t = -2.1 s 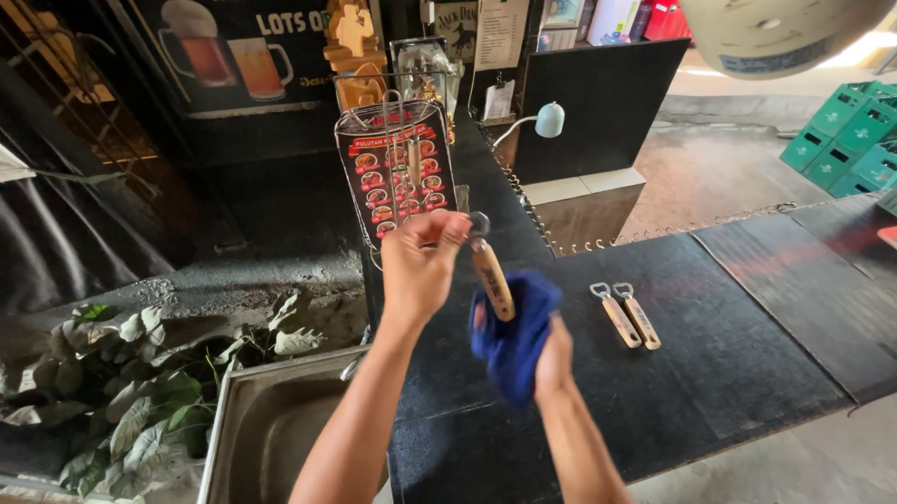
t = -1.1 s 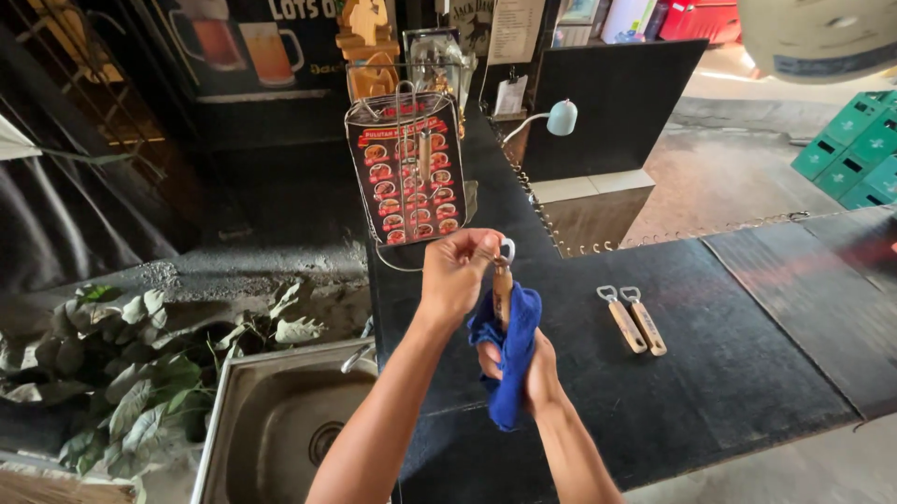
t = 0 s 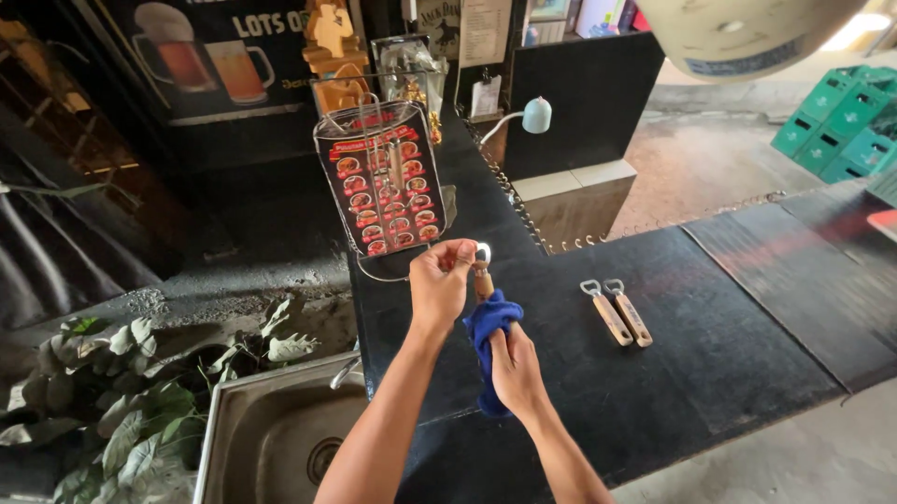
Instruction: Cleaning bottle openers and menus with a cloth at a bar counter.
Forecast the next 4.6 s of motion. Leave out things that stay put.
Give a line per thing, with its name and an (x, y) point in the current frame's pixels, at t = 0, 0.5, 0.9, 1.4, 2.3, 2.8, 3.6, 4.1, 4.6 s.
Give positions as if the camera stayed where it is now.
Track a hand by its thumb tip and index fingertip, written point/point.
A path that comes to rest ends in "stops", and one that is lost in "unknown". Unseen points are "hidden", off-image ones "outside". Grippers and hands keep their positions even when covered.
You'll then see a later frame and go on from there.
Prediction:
blue cloth: (491, 336) (537, 328) (598, 354) (627, 348) (452, 311) (422, 286) (391, 324) (381, 281) (398, 298)
wooden-handled bottle opener: (485, 287) (522, 288) (577, 305) (573, 317) stops
wooden-handled bottle opener: (394, 162) (394, 162) (394, 162) (394, 162) (394, 162) (394, 162) (410, 146) (433, 178) (442, 287)
left hand: (470, 243)/(478, 247) (536, 295)/(506, 247) (589, 306)/(564, 268) (585, 311)/(555, 283) (409, 329)/(388, 293) (372, 276)/(398, 258) (423, 311)/(421, 290) (372, 250)/(393, 249) (423, 264)/(420, 264)
right hand: (494, 322)/(479, 332) (552, 322)/(538, 342) (614, 338)/(607, 351) (648, 339)/(638, 326) (475, 257)/(452, 255) (453, 187)/(448, 185) (409, 166)/(417, 152) (442, 209)/(439, 193) (461, 297)/(449, 288)

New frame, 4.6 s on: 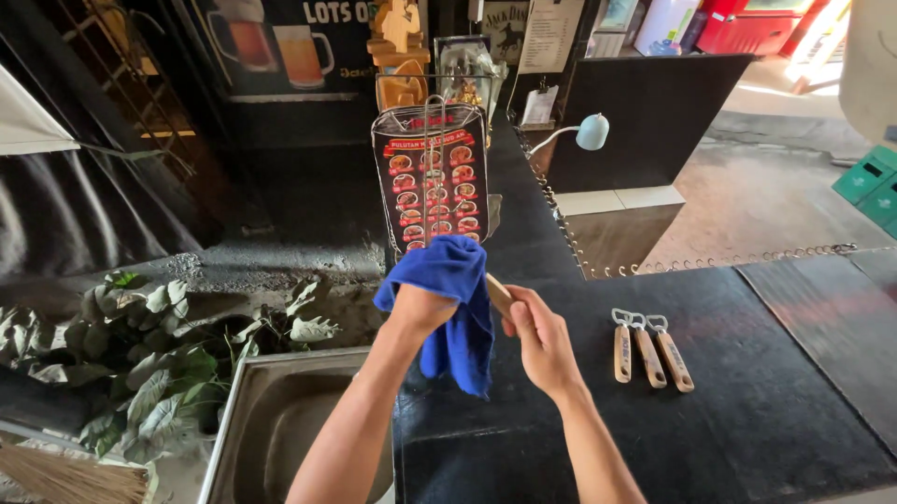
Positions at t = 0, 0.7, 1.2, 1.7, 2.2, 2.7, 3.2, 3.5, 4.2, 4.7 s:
blue cloth: (448, 297) (438, 298) (477, 310) (478, 321) (462, 311) (502, 328) (484, 323) (500, 360) (505, 334) (507, 318)
wooden-handled bottle opener: (496, 293) (489, 307) (497, 297) (502, 301) (507, 305) (511, 309) (523, 306) (530, 304) (482, 303) (501, 308)
left hand: (477, 267)/(474, 266) (468, 279)/(475, 270) (500, 287)/(503, 288) (483, 278)/(492, 303) (473, 278)/(487, 294) (513, 329)/(517, 317) (510, 314)/(507, 310) (506, 396)/(523, 340) (484, 317)/(491, 308) (489, 331)/(496, 313)
right hand: (513, 304)/(500, 294) (500, 316)/(489, 304) (517, 322)/(526, 308) (491, 348)/(489, 326) (515, 343)/(499, 340) (548, 324)/(522, 313) (515, 329)/(517, 317) (549, 313)/(536, 317) (513, 330)/(517, 329) (513, 324)/(502, 304)

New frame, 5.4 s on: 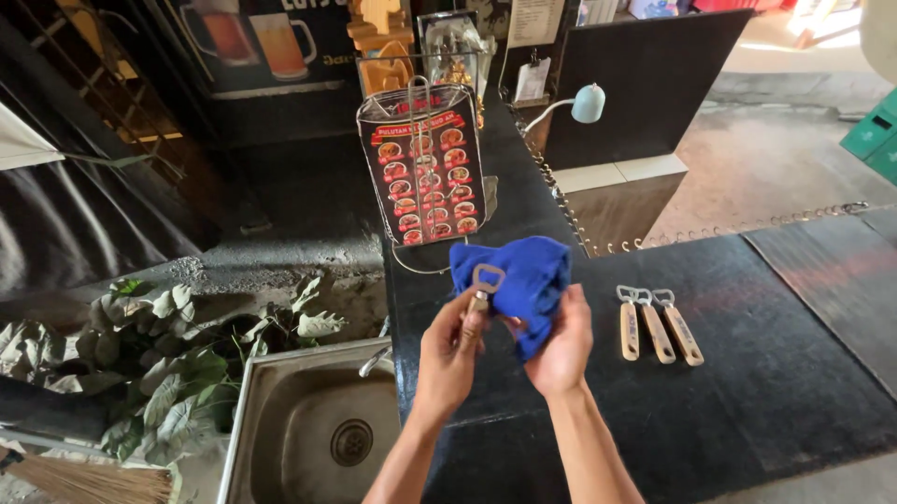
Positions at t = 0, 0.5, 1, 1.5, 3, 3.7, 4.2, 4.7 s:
blue cloth: (521, 283) (510, 301) (511, 315) (531, 377) (503, 333) (456, 353) (454, 362) (449, 360)
wooden-handled bottle opener: (478, 307) (488, 323) (498, 284) (541, 265) (658, 333) stops
left hand: (483, 314)/(489, 299) (494, 337)/(499, 317) (497, 295)/(495, 280) (526, 249)/(527, 240) (488, 324)/(479, 320) (447, 336)/(466, 318) (422, 337)/(445, 328) (420, 336)/(444, 328)
right hand: (573, 289)/(537, 271) (506, 291)/(511, 292) (515, 301)/(499, 284) (521, 363)/(529, 365) (533, 291)/(523, 283) (476, 276)/(475, 267) (467, 194)/(490, 169) (483, 193)/(493, 185)

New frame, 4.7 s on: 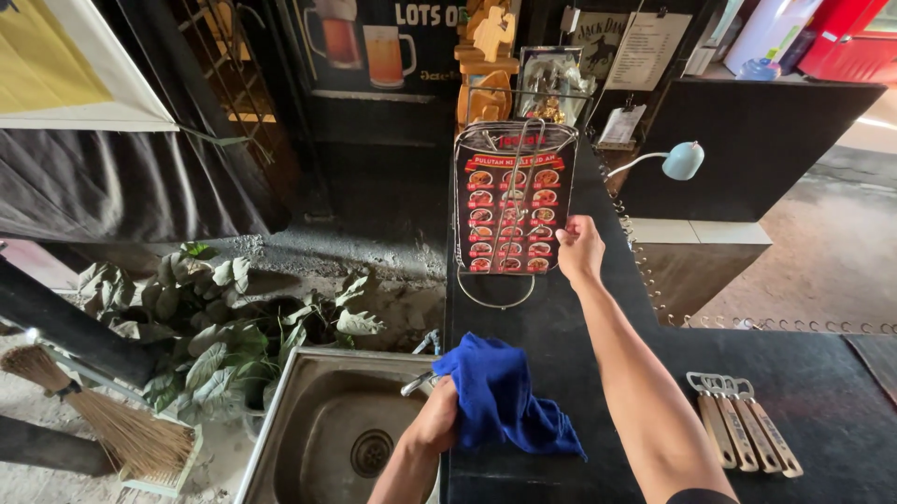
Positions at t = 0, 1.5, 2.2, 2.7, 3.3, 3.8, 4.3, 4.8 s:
blue cloth: (499, 398) (579, 408) (610, 416) (579, 412) (645, 362) (628, 446) (700, 347) (603, 449)
laminated food and drinks menu: (513, 199) (555, 407) (641, 448) (687, 426) (671, 439) (708, 415) (691, 449) (745, 430)
left hand: (474, 367)/(499, 363) (632, 487)/(603, 376) (652, 502)/(660, 408) (627, 447)/(623, 393) (700, 443)/(701, 330) outside/(630, 408) (761, 424)/(765, 302) (633, 497)/(604, 407)
right hand: (558, 229)/(571, 224) (604, 453)/(597, 416) outside/(661, 435) (715, 475)/(699, 443) (726, 492)/(705, 439) (762, 481)/(743, 444) outside/(720, 460) (771, 480)/(765, 445)

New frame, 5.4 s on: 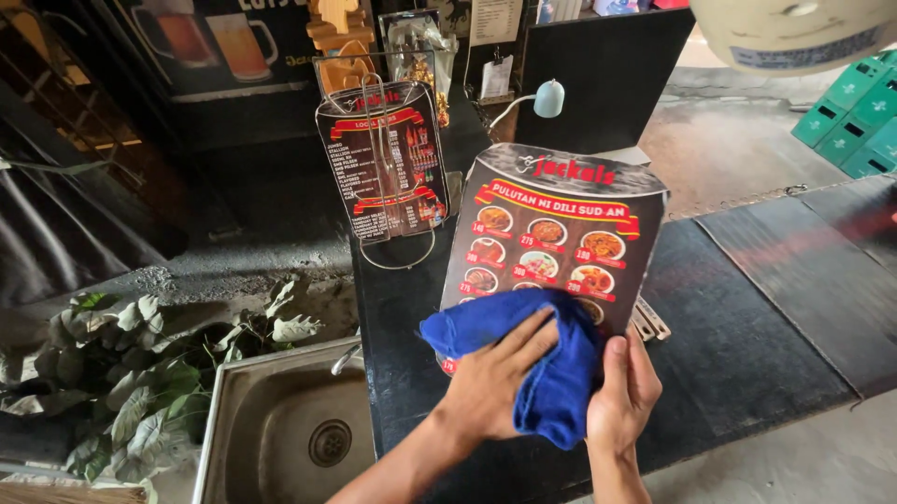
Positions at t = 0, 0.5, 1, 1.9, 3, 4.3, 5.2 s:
blue cloth: (526, 353) (515, 368) (536, 349) (454, 294) (434, 380) (437, 269) (516, 406)
laminated food and drinks menu: (547, 270) (572, 279) (532, 270) (489, 335) (479, 281) (496, 317) (520, 277)
left hand: (560, 414)/(565, 341) (555, 416)/(543, 357) (560, 411)/(576, 345) (474, 296)/(449, 240) (431, 373)/(422, 344) (486, 288)/(452, 223) (544, 429)/(542, 404)
right hand: (618, 336)/(612, 310) (645, 332)/(633, 304) (639, 342)/(602, 327) (533, 383)/(537, 357) (510, 321)/(540, 292) (571, 351)/(547, 328) (601, 332)/(588, 313)

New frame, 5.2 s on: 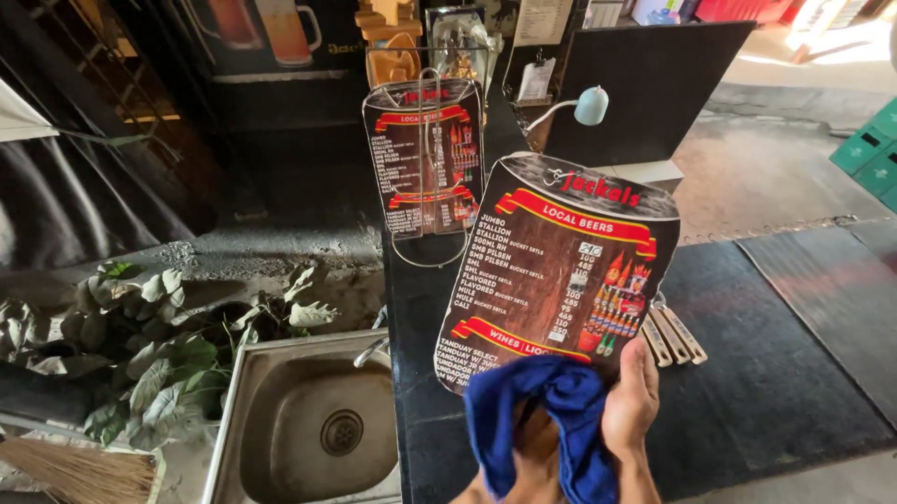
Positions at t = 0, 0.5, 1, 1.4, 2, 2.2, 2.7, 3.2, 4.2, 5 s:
blue cloth: (542, 414) (469, 371) (477, 269) (558, 275) (614, 322) (584, 329) (519, 352) (480, 369) (507, 393) (467, 344)
laminated food and drinks menu: (558, 284) (573, 297) (540, 326) (558, 335) (542, 325) (547, 326) (563, 311) (579, 298) (549, 282) (531, 315)
left hand: (570, 441)/(570, 415) (510, 405)/(505, 353) (522, 291)/(492, 207) (625, 340)/(598, 230) (626, 427)/(625, 370) (607, 453)/(615, 394) (524, 472)/(518, 441) (536, 417)/(489, 341) (527, 474)/(530, 452) (484, 355)/(457, 299)
right hand: (639, 348)/(625, 327) (657, 353)/(632, 328) (634, 362)/(606, 335) (651, 383)/(612, 368) (645, 403)/(622, 370) (662, 403)/(615, 367) (661, 366)/(633, 356) (668, 361)/(638, 340) (616, 341)/(599, 328) (620, 351)/(599, 346)

